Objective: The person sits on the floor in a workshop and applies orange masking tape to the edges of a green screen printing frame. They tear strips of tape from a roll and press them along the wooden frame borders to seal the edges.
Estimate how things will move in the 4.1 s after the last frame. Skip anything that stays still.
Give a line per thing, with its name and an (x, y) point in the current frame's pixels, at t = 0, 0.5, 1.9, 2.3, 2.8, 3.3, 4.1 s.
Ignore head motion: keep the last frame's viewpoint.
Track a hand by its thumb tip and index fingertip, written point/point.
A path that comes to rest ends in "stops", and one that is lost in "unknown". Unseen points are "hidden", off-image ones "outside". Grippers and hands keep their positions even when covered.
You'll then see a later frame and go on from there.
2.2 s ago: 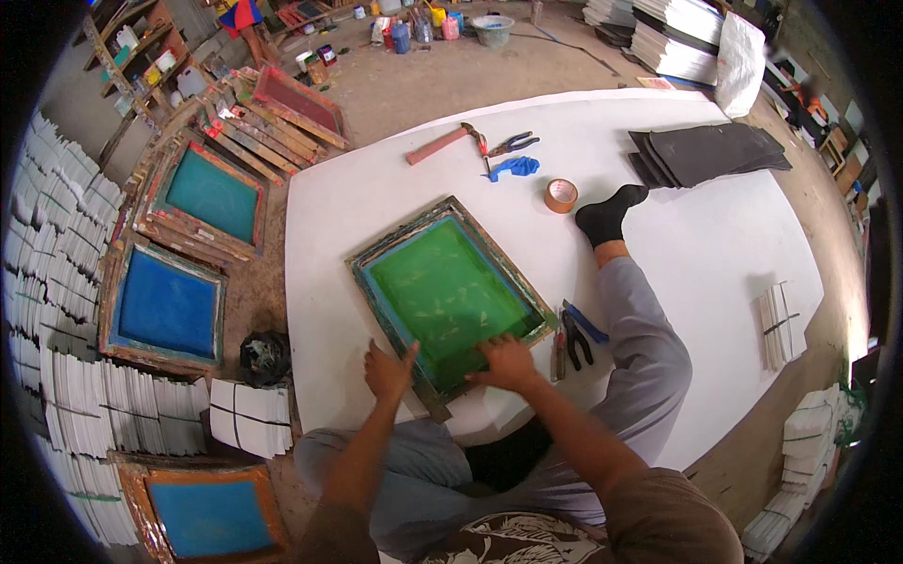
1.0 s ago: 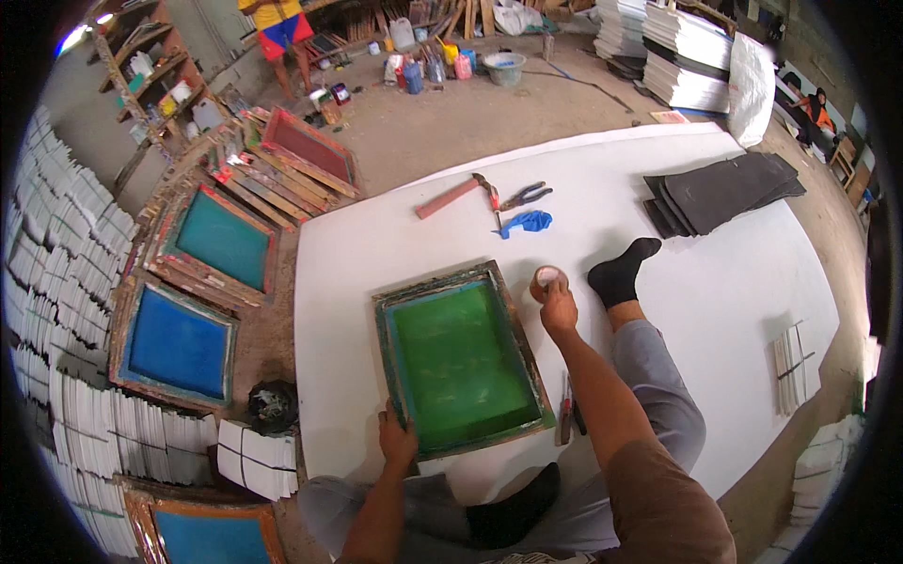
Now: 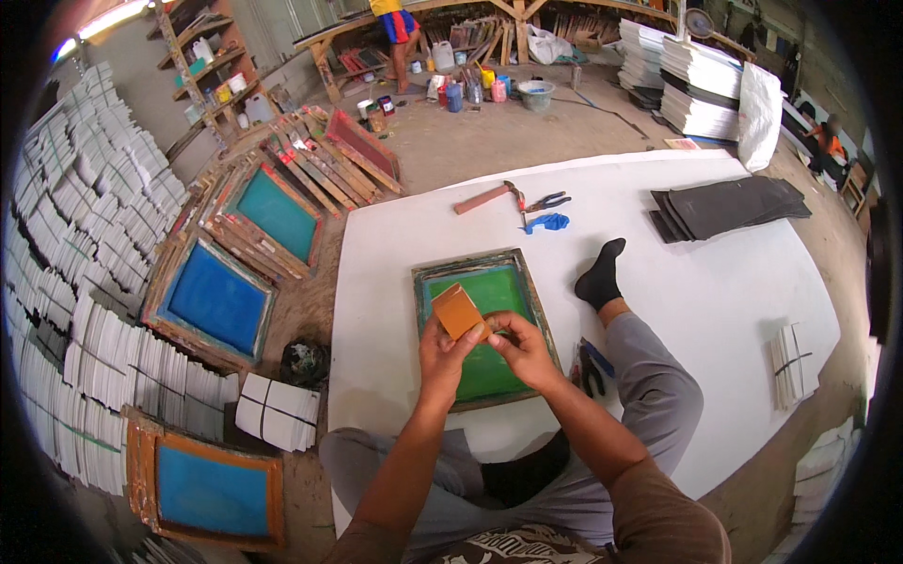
orange tape roll: (459, 313) (503, 304) (523, 303) (537, 309) (530, 307) (540, 304) (543, 297)
left hand: (478, 330)/(456, 299) (512, 333)/(473, 290) (518, 328)/(497, 290) (535, 335)/(525, 286) (527, 315)/(506, 279) (523, 300)/(514, 282) (500, 293)/(535, 295)
right hand: (488, 339)/(486, 324) (517, 333)/(532, 298) (537, 328)/(559, 277) (538, 326)/(553, 287) (553, 315)/(556, 292) (554, 315)/(561, 296) (546, 329)/(564, 289)

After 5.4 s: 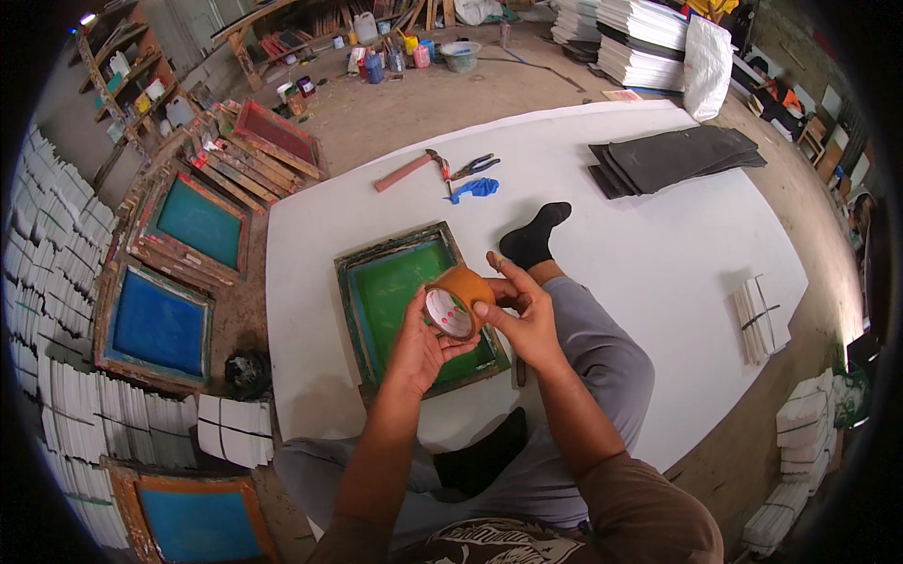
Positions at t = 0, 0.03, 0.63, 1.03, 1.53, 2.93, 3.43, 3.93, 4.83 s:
orange tape roll: (459, 302) (459, 302) (457, 302) (434, 303) (390, 334) (297, 334) (355, 308) (381, 300) (413, 312)
left hand: (419, 286)/(453, 294) (418, 287)/(454, 294) (419, 288)/(456, 297) (438, 308)/(413, 278) (422, 363)/(335, 315) (334, 375)/(263, 305) (367, 338)/(330, 276) (377, 311)/(364, 268) (435, 358)/(366, 277)
right hand: (477, 309)/(492, 258) (479, 306)/(492, 257) (481, 310)/(485, 261) (464, 315)/(466, 264) (416, 350)/(416, 283) (316, 350)/(326, 263) (380, 320)/(391, 255) (404, 313)/(411, 250) (442, 335)/(453, 263)

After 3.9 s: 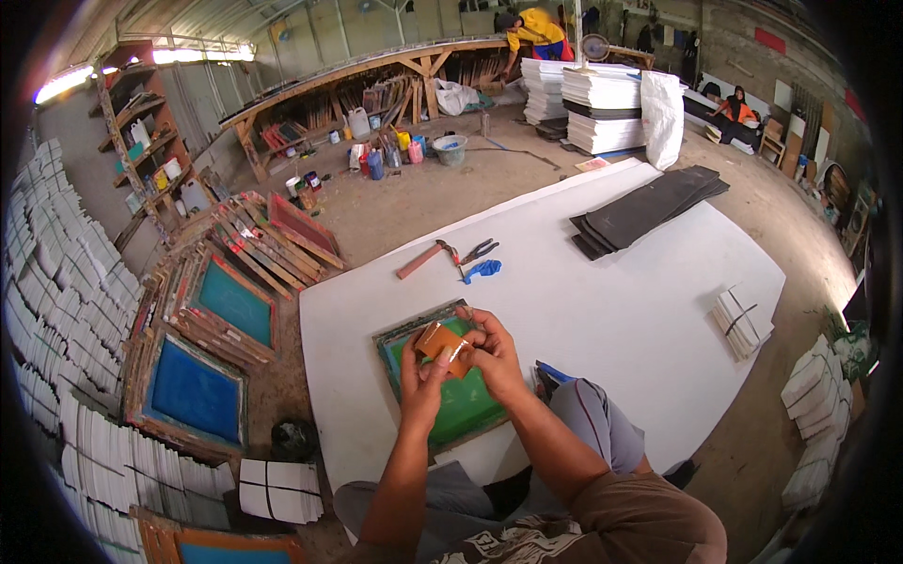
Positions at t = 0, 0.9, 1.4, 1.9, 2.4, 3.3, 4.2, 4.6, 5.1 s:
orange tape roll: (444, 348) (471, 351) (464, 359) (464, 368) (465, 374) (470, 373) (461, 379) (474, 379) (489, 375)
left hand: (446, 353)/(425, 329) (490, 380)/(435, 332) (480, 389)/(434, 346) (480, 401)/(445, 365) (484, 405)/(430, 347) (481, 401)/(446, 350) (420, 362)/(433, 349) (440, 361)/(453, 351) (457, 352)/(467, 342)
right hand: (463, 354)/(462, 312) (492, 364)/(492, 316) (491, 373)/(490, 321) (488, 384)/(488, 327) (495, 391)/(493, 329) (487, 389)/(485, 330) (480, 382)/(473, 332) (483, 382)/(482, 329) (505, 385)/(498, 331)

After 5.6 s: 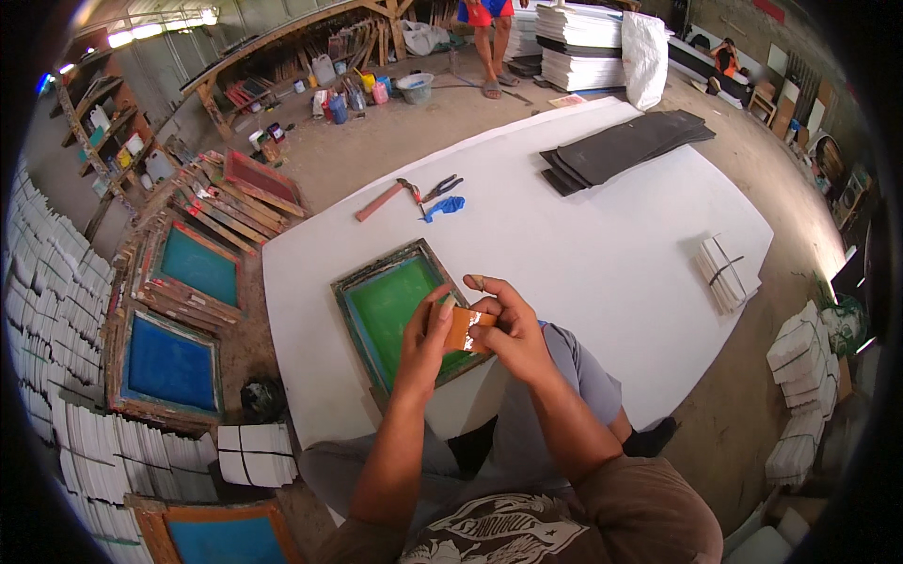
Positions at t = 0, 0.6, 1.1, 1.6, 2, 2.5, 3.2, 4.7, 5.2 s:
orange tape roll: (463, 329) (511, 331) (566, 350) (604, 379) (602, 379) (574, 365) (486, 356) (429, 363) (431, 364)
left hand: (441, 304)/(452, 290) (503, 301)/(499, 295) (562, 318)/(558, 320) (607, 350)/(600, 353) (606, 347)/(599, 351) (572, 336)/(571, 336) (476, 329)/(469, 323) (413, 338)/(411, 326) (417, 339)/(414, 327)
right hand: (476, 335)/(471, 281) (526, 340)/(521, 288) (578, 354)/(576, 310) (611, 381)/(617, 347) (611, 381)/(613, 347) (587, 372)/(583, 330) (497, 372)/(488, 317) (446, 368)/(427, 318) (450, 362)/(430, 315)

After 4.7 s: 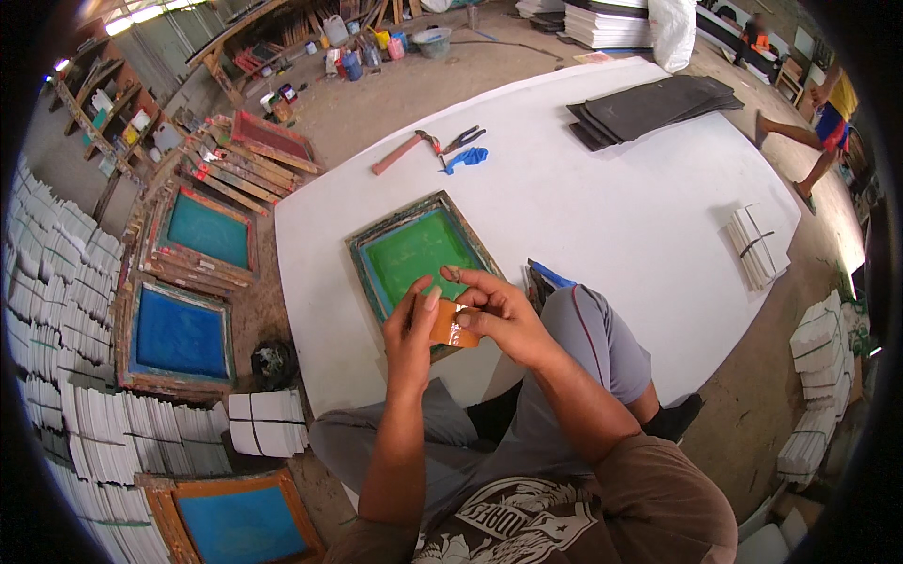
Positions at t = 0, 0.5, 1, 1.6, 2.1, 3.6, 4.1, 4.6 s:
orange tape roll: (450, 323) (452, 324) (451, 324) (451, 326) (451, 324) (423, 294) stops
left hand: (431, 294)/(430, 281) (436, 295)/(433, 282) (438, 297)/(436, 283) (440, 296)/(437, 283) (440, 295)/(436, 281) (452, 304)/(408, 284) (449, 302)/(405, 283) (454, 297)/(410, 281)
right hand: (470, 328)/(448, 271) (474, 322)/(451, 267) (479, 322)/(451, 268) (479, 320)/(449, 272) (479, 319)/(450, 270) (470, 290)/(483, 256) (474, 286)/(483, 263) (469, 279)/(465, 279)

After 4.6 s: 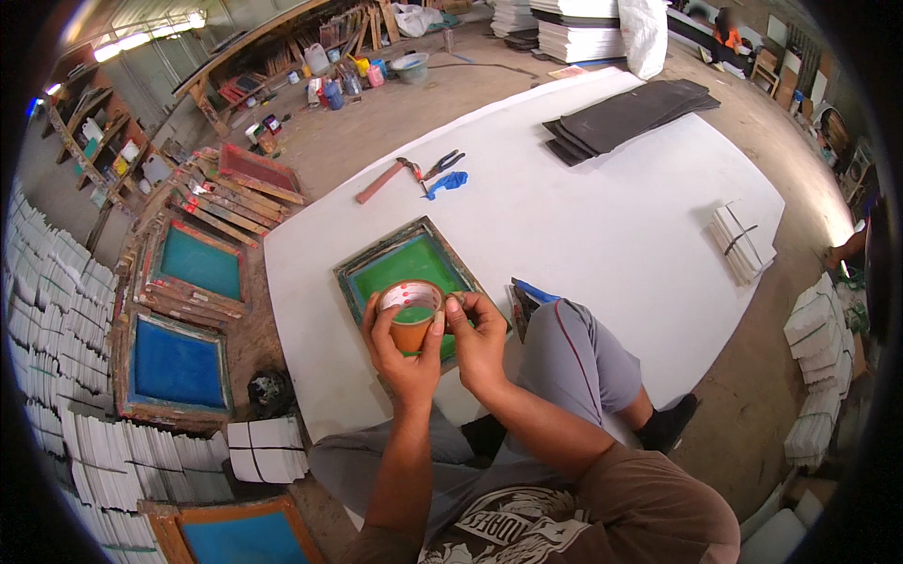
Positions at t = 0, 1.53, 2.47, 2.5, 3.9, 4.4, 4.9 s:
orange tape roll: (409, 313) (505, 286) (441, 318) (438, 320) (377, 330) (404, 323) (412, 319)
left hand: (438, 319)/(395, 307) (528, 291)/(495, 271) (443, 308)/(426, 302) (440, 310)/(424, 305) (358, 332)/(361, 327) (390, 318)/(390, 319) (399, 313)/(397, 316)
right hand: (451, 301)/(448, 301) (541, 280)/(533, 282) (484, 298)/(485, 307) (482, 299)/(483, 308) (393, 338)/(399, 310) (433, 321)/(435, 304) (442, 320)/(441, 303)

